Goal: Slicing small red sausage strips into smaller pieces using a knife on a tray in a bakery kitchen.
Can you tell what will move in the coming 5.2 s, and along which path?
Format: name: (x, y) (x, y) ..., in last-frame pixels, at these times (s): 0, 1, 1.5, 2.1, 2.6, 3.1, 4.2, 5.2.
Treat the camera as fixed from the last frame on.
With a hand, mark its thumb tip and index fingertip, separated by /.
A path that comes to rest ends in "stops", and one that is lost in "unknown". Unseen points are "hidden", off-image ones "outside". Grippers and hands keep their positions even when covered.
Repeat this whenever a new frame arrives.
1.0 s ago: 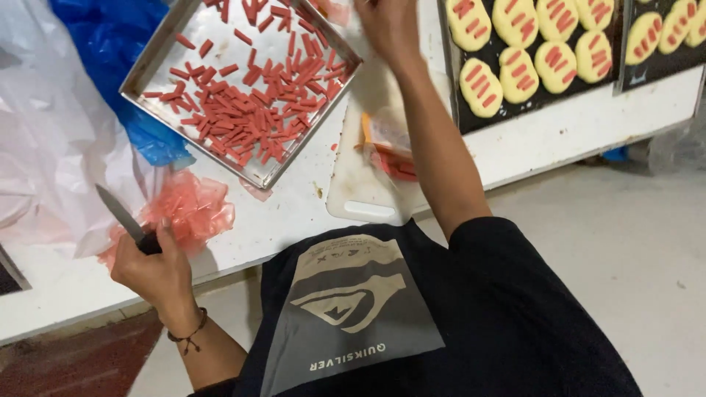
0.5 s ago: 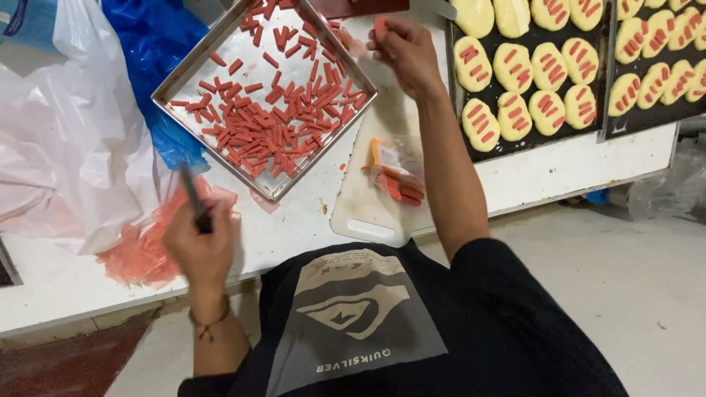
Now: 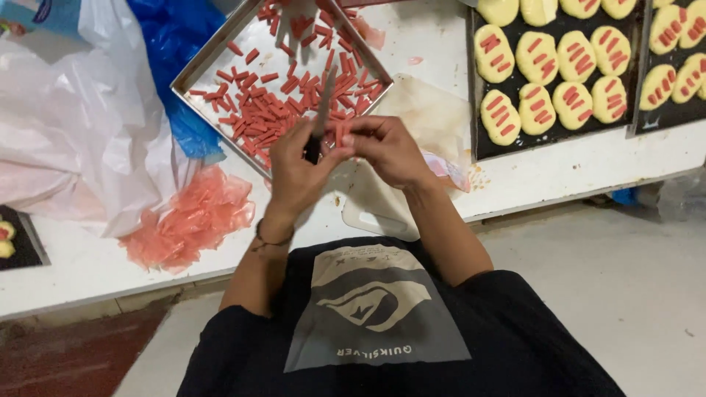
knife with black handle: (321, 119) (251, 128) (316, 125) (372, 137) (372, 136) (373, 131) (363, 139) (359, 116)
red sausage piece: (341, 135) (385, 75) (405, 48) (393, 94) (385, 104) (382, 107) (377, 111) (370, 115)
left hand: (353, 145)/(332, 124) (271, 143)/(268, 135) (325, 137)/(321, 126) (369, 159)/(362, 153) (375, 145)/(367, 144) (378, 141)/(368, 146) (368, 146)/(358, 149) (356, 137)/(360, 155)
right hand: (341, 138)/(337, 126) (351, 16)/(345, 8) (408, 46)/(408, 18) (396, 94)/(397, 61) (392, 102)/(392, 72) (390, 103)/(386, 82) (380, 106)/(368, 96) (373, 115)/(365, 103)

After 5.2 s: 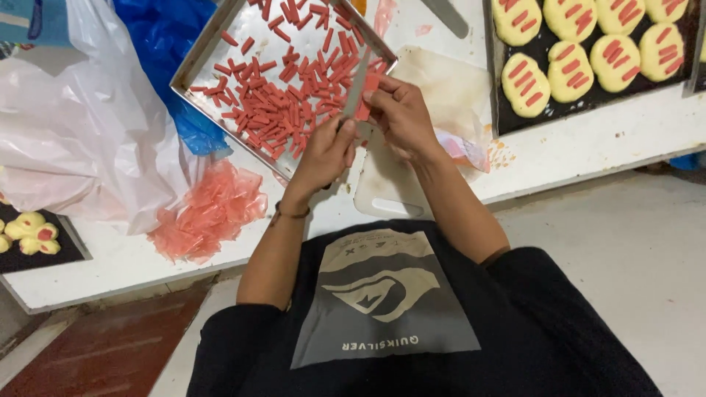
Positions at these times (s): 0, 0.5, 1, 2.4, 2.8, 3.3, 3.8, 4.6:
knife with black handle: (352, 99) (343, 119) (350, 91) (328, 134) (327, 133) (309, 127) (314, 114) (311, 103)
red sausage piece: (366, 96) (363, 92) (367, 85) (355, 108) (353, 113) (336, 112) (321, 139) (335, 144)
left hand: (350, 122)/(356, 141) (352, 134)/(344, 139) (344, 120)/(352, 136) (311, 152)/(302, 157) (308, 147)/(302, 151) (301, 137)/(290, 137) (339, 140)/(326, 116) (325, 113)/(320, 124)
right hand: (368, 96)/(360, 83) (356, 91)/(356, 70) (362, 84)/(360, 70) (355, 124)/(348, 97) (351, 130)/(344, 102) (335, 127)/(330, 110) (326, 156)/(313, 144) (339, 145)/(325, 112)

